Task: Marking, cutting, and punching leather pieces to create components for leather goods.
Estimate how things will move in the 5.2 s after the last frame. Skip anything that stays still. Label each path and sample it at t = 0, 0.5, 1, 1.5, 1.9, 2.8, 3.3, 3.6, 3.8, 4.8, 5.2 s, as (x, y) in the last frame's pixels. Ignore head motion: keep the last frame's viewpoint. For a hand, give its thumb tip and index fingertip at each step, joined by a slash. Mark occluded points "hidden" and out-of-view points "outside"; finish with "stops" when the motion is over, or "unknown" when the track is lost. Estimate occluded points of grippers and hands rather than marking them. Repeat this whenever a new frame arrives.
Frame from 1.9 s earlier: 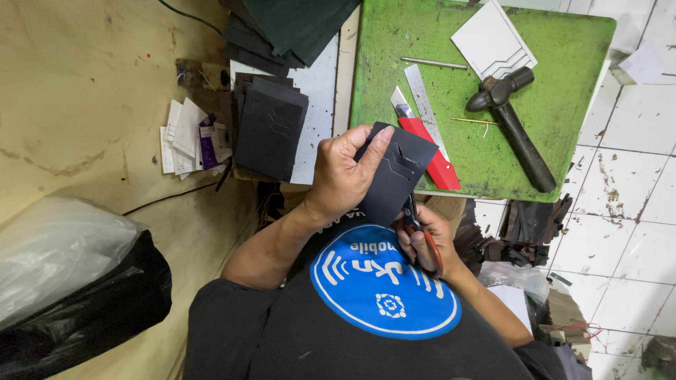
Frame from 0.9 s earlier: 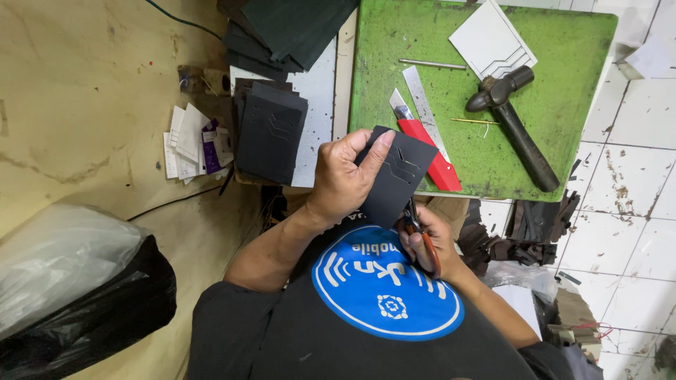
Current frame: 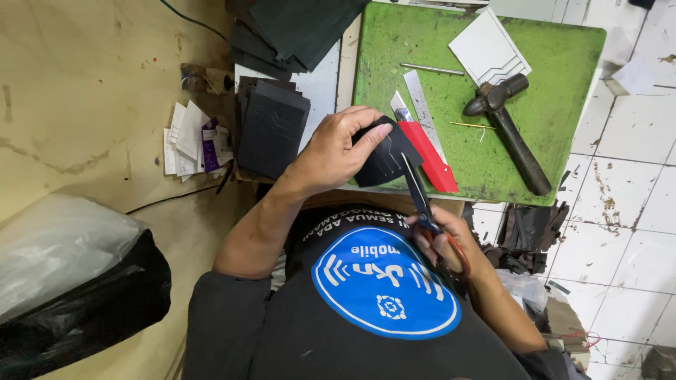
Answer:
black leather piece with cut slots: (386, 154) (381, 170) (385, 170) (378, 158) (390, 161) (399, 164) (400, 166) (399, 165) (398, 164) (385, 153) (387, 152)
scissors with brown handles: (428, 221) (425, 218) (425, 221) (435, 215) (420, 227) (415, 225) (415, 225) (414, 224) (414, 224) (421, 221) (421, 223)
left hand: (383, 126)/(388, 132) (396, 134)/(403, 138) (400, 137)/(407, 138) (385, 116)/(392, 115) (390, 120)/(395, 114) (389, 133)/(394, 126) (391, 135)/(392, 126) (389, 134)/(392, 126) (387, 133)/(390, 125) (376, 123)/(380, 121) (385, 128)/(390, 128)
right hand: (444, 239)/(410, 222) (444, 231)/(405, 223) (439, 236)/(406, 223) (438, 229)/(417, 211) (418, 239)/(400, 215) (429, 237)/(393, 219) (428, 238)/(394, 219) (423, 238)/(394, 218) (422, 238)/(394, 218) (433, 237)/(406, 219) (439, 239)/(404, 222)

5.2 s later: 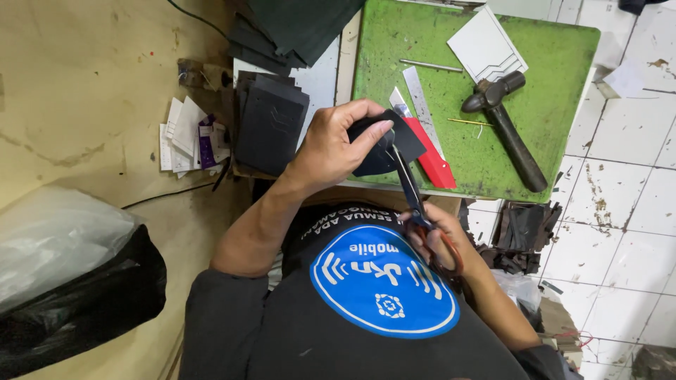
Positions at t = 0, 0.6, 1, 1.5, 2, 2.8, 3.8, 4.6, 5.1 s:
black leather piece with cut slots: (387, 145) (384, 164) (384, 164) (385, 170) (383, 167) (385, 167) (383, 165) (383, 167) (375, 148)
left hand: (385, 120)/(390, 120) (394, 137)/(400, 133) (395, 135)/(401, 132) (396, 144)/(402, 138) (394, 140)/(400, 135) (397, 138)/(400, 140) (394, 138)/(399, 131) (395, 141)/(400, 135) (370, 113)/(377, 117)
right hand: (438, 233)/(403, 217) (424, 235)/(401, 217) (426, 236)/(401, 219) (430, 240)/(401, 222) (419, 235)/(401, 219) (428, 235)/(402, 218) (420, 232)/(402, 216) (425, 234)/(400, 219) (431, 231)/(409, 215)

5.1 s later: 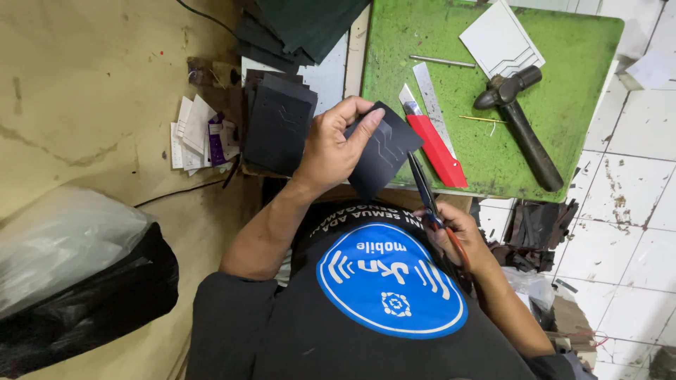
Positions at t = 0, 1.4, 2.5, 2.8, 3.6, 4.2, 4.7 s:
black leather piece with cut slots: (382, 150) (401, 158) (402, 157) (403, 157) (384, 141) (389, 160) (391, 167)
scissors with brown handles: (434, 216) (421, 220) (416, 222) (416, 221) (432, 220) (422, 224) (423, 227)
left hand: (377, 114)/(384, 118) (394, 126)/(394, 122) (389, 126)/(389, 125) (391, 125)/(388, 124) (382, 109)/(380, 109) (407, 134)/(409, 133) (411, 143)/(413, 139)
right hand: (439, 233)/(417, 216) (438, 230)/(400, 217) (421, 235)/(397, 216) (422, 234)/(397, 215) (440, 234)/(416, 216) (443, 237)/(403, 226) (428, 242)/(406, 225)

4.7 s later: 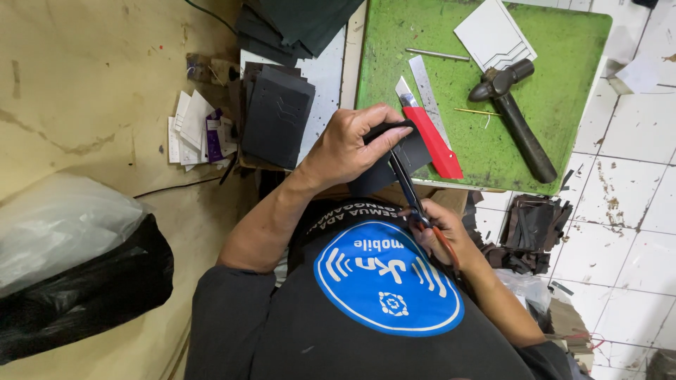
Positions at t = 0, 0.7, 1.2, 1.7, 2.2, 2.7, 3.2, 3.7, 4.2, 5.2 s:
black leather piece with cut slots: (389, 158) (393, 137) (375, 149) (315, 138) (281, 115) (285, 106) (275, 113) stops
scissors with brown handles: (420, 216) (425, 207) (419, 203) (406, 198) (415, 193) (436, 163) (544, 62) (542, 61) (538, 63) (546, 55)
plain dark leather rectangle: hidden hidden hidden hidden hidden hidden outside outside outside (388, 131)
red utility knife: (429, 134) (429, 134) (429, 134) (429, 134) (429, 134) (418, 130) (435, 136) (435, 136) (435, 136) (467, 109)
left hand: (408, 128)/(410, 125) (389, 143)/(403, 123) (372, 132)/(380, 127) (295, 129)/(300, 116) (272, 114)/(258, 84) (290, 98)/(265, 63) (340, 34)/outside (329, 23)/outside (306, 17)/outside (384, 150)/(387, 144)
right hand: (426, 231)/(403, 216) (427, 220)/(408, 205) (421, 215)/(404, 202) (412, 208)/(401, 200) (414, 200)/(411, 187) (428, 179)/(439, 151) (550, 91)/(556, 52) (542, 82)/(551, 46) (530, 94)/(537, 65) (473, 137)/(483, 112)

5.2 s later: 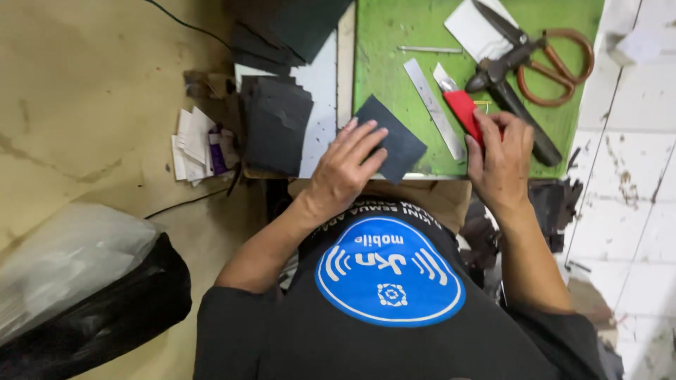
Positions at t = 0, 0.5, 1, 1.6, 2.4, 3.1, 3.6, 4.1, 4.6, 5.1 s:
scissors with brown handles: (531, 49) (531, 49) (531, 49) (531, 49) (531, 49) (531, 49) (512, 33) (539, 25) (553, 42) (553, 42)
plain dark leather rectangle: (386, 139) (386, 136) (391, 137) (399, 141) (381, 177) (403, 159) (412, 138) stops
red utility knife: (462, 109) (482, 106) stops
small steel ruler: (434, 109) (434, 109) (434, 109) (434, 109) (435, 109) (428, 97) (435, 107) stops
white card template with lines: (481, 30) (481, 30) (481, 30) (481, 30) (481, 30) (481, 30) (481, 30) (488, 30) (440, 33) (403, 155)
dark ball-peen hammer: (508, 99) (508, 99) (508, 99) (508, 99) (508, 99) (508, 99) (508, 99) (508, 99) (523, 68) (518, 66)
left hand: (384, 157)/(386, 150) (363, 151)/(349, 120) (361, 151)/(359, 131) (356, 142)/(360, 128) (374, 167)/(382, 160) (392, 139)/(390, 134) (417, 108)/(399, 94) (484, 29)/outside (408, 18)/(411, 11) (379, 149)/(373, 130)
right hand: (471, 135)/(478, 110) (408, 178)/(420, 146) (413, 173)/(430, 135) (437, 153)/(440, 131) (444, 151)/(453, 130) (450, 146)/(448, 125) (514, 43)/(521, 31) (526, 47)/(538, 26) (512, 72)/(507, 46) (518, 105)/(507, 102)

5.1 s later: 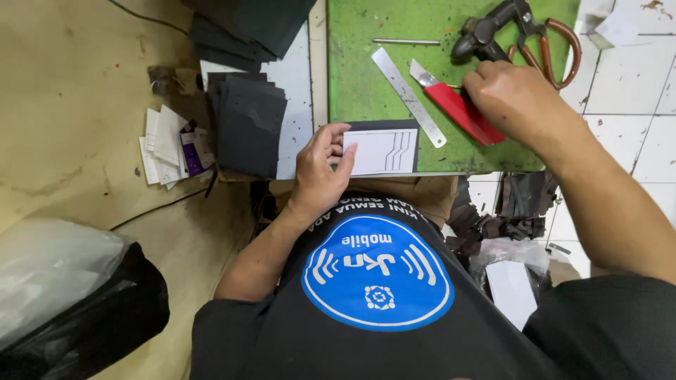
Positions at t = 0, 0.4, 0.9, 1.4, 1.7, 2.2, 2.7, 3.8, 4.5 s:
plain dark leather rectangle: (380, 127) (380, 127) (380, 127) (363, 131) (365, 121) (371, 130) (372, 111) (378, 109) (376, 117)
small steel ruler: (409, 97) (409, 97) (425, 58) (437, 71) stops
white card template with lines: (380, 151) (382, 151) (385, 151) (380, 157) (379, 153) (435, 144) (393, 146) (379, 141) (381, 142)
thin gold pen refill: (455, 87) (448, 128) (428, 125) (416, 181) (405, 182) hidden hidden (421, 158) (415, 163)
left hand: (355, 146)/(348, 126) (369, 131)/(361, 109) (414, 88)/(405, 60) (355, 168)/(362, 136) (355, 167)/(360, 124) (360, 156)/(346, 125) (349, 147)/(335, 125) (350, 160)/(348, 135) (350, 160)/(347, 137)
right hand: (496, 96)/(486, 93) (461, 113)/(457, 96) (451, 115)/(442, 92) (399, 168)/(412, 143) (404, 161)/(416, 129) (465, 152)/(477, 129) (422, 150)/(432, 126) (409, 144)/(410, 126) (407, 147)/(407, 127)

